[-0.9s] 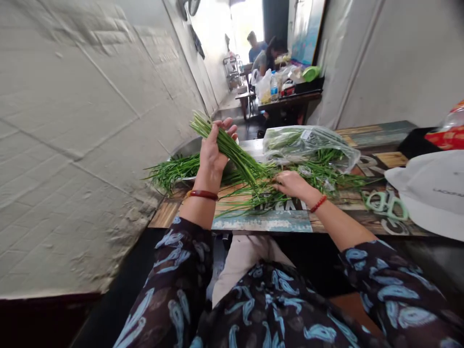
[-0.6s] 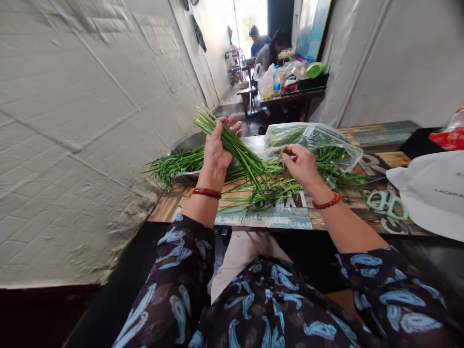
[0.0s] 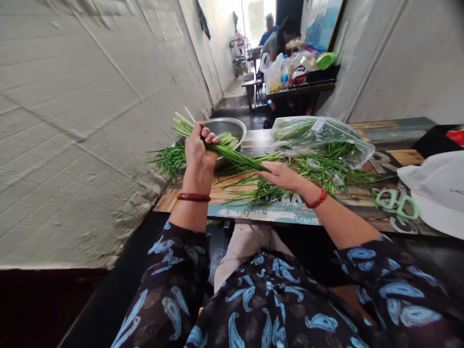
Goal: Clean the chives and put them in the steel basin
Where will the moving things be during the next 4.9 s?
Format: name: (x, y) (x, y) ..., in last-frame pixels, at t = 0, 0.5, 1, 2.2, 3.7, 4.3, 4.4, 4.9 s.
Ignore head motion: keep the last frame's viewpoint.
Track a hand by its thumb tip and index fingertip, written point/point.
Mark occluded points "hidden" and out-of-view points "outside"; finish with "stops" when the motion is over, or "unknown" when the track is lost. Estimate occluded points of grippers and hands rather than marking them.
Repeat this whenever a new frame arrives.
large bunch of green chives: (221, 151) (226, 158) (227, 161) (215, 159) (171, 143) (196, 148) (194, 149) (212, 143)
left hand: (198, 116)/(200, 125) (200, 129)/(204, 136) (200, 129)/(206, 137) (181, 130)/(185, 136) (186, 132)/(181, 139) (220, 142)/(213, 135) (223, 144)/(217, 140) (260, 152)/(262, 149)
right hand: (261, 173)/(265, 177) (272, 161)/(266, 161) (265, 167)/(260, 169) (277, 154)/(268, 153) (245, 199)/(238, 190) (243, 199)/(239, 191) (243, 198)/(239, 191) (244, 187)/(242, 186)

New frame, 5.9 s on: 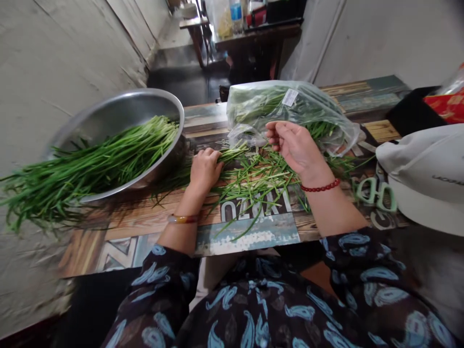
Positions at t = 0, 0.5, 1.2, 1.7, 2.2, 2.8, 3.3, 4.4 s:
small bunch of green chives: hidden hidden hidden (205, 178) (211, 180) (207, 179) (211, 181) (195, 173)
left hand: (221, 163)/(222, 159) (220, 167)/(223, 164) (225, 167)/(226, 158) (227, 166)/(228, 172) (236, 169)/(238, 175) (232, 167)/(230, 176) (236, 169)/(238, 177) (213, 155)/(213, 161)
right hand: (277, 121)/(267, 128) (258, 150)/(254, 148) (251, 156)/(249, 158) (259, 149)/(253, 147) (242, 169)/(241, 168) (262, 147)/(260, 160) (243, 166)/(244, 170) (255, 157)/(256, 163)

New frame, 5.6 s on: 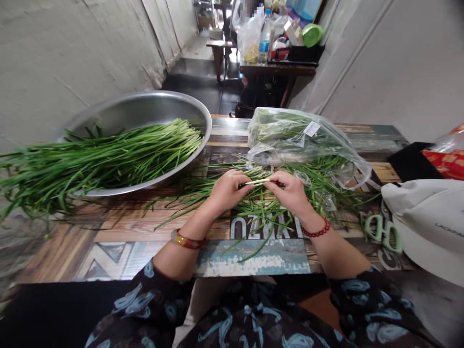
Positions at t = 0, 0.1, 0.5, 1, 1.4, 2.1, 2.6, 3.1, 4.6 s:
left hand: (254, 187)/(252, 189) (255, 186)/(252, 191) (258, 185)/(250, 195) (256, 184)/(245, 193) (256, 185)/(249, 193) (258, 187)/(248, 196) (259, 188)/(251, 197) (259, 190)/(252, 199) (254, 186)/(251, 194)
right hand: (264, 183)/(264, 185) (265, 181)/(264, 183) (271, 174)/(269, 177) (270, 175)/(273, 173) (266, 183)/(266, 184) (267, 184)/(267, 184) (257, 189)/(261, 174) (257, 189)/(265, 163) (263, 187)/(263, 191)

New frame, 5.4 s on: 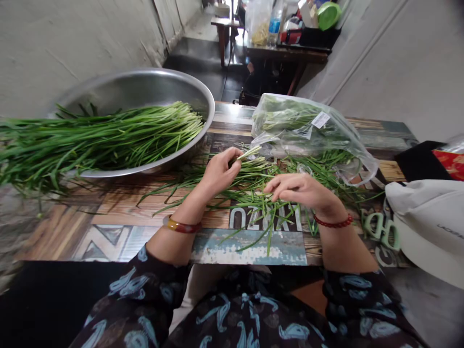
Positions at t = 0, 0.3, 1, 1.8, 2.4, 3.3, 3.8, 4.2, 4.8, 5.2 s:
small bunch of green chives: (220, 171) (220, 170) (225, 175) (231, 179) (215, 168) (222, 171) (228, 177) stops
left hand: (240, 163)/(243, 164) (238, 161)/(240, 164) (255, 170)/(250, 177) (258, 179)/(256, 183) (234, 158)/(238, 158) (247, 161)/(248, 165) (254, 173)/(249, 181) (256, 176)/(249, 183) (253, 178)/(247, 187) (258, 175)/(243, 184)
right hand: (278, 195)/(275, 202) (271, 178)/(269, 174) (277, 165)/(273, 172) (263, 177)/(262, 181) (278, 165)/(272, 164) (271, 170)/(267, 172) (285, 161)/(281, 170) (264, 174)/(265, 178) (261, 176)/(261, 179) (260, 174)/(259, 175)

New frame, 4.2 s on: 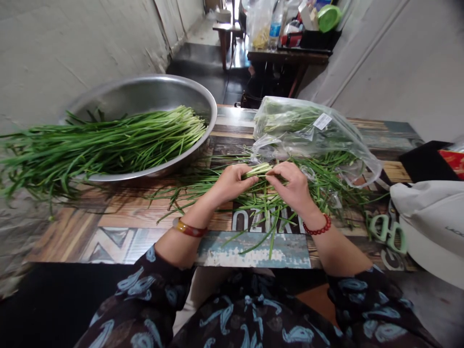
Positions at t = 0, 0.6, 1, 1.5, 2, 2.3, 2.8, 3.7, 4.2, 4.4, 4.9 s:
right hand: (266, 177)/(267, 180) (264, 179)/(263, 181) (262, 176)/(261, 178) (285, 162)/(279, 174) (263, 177)/(264, 179) (275, 166)/(273, 171) (271, 175)/(271, 169) (265, 180)/(265, 181) (265, 177)/(266, 178) (281, 166)/(279, 171) (277, 168)/(275, 174)

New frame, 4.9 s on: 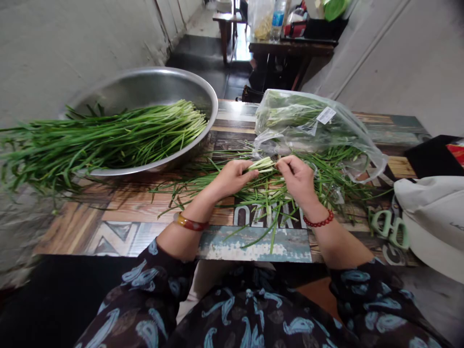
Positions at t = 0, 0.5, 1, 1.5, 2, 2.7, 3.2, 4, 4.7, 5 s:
small bunch of green chives: (234, 176) (219, 166) (223, 168) (228, 171) stops
left hand: (260, 172)/(252, 180) (241, 152)/(237, 158) (247, 157)/(243, 164) (255, 162)/(249, 172) (258, 174)/(249, 178) (258, 171)/(255, 178) (263, 174)/(259, 180) (260, 171)/(255, 179) (261, 178)/(252, 183) (259, 169)/(255, 174)
right hand: (279, 163)/(277, 169) (271, 176)/(272, 179) (274, 170)/(270, 165) (278, 164)/(276, 171) (277, 164)/(274, 173) (275, 164)/(272, 166) (263, 171)/(265, 172) (276, 162)/(270, 169) (276, 160)/(274, 164) (284, 156)/(281, 163)

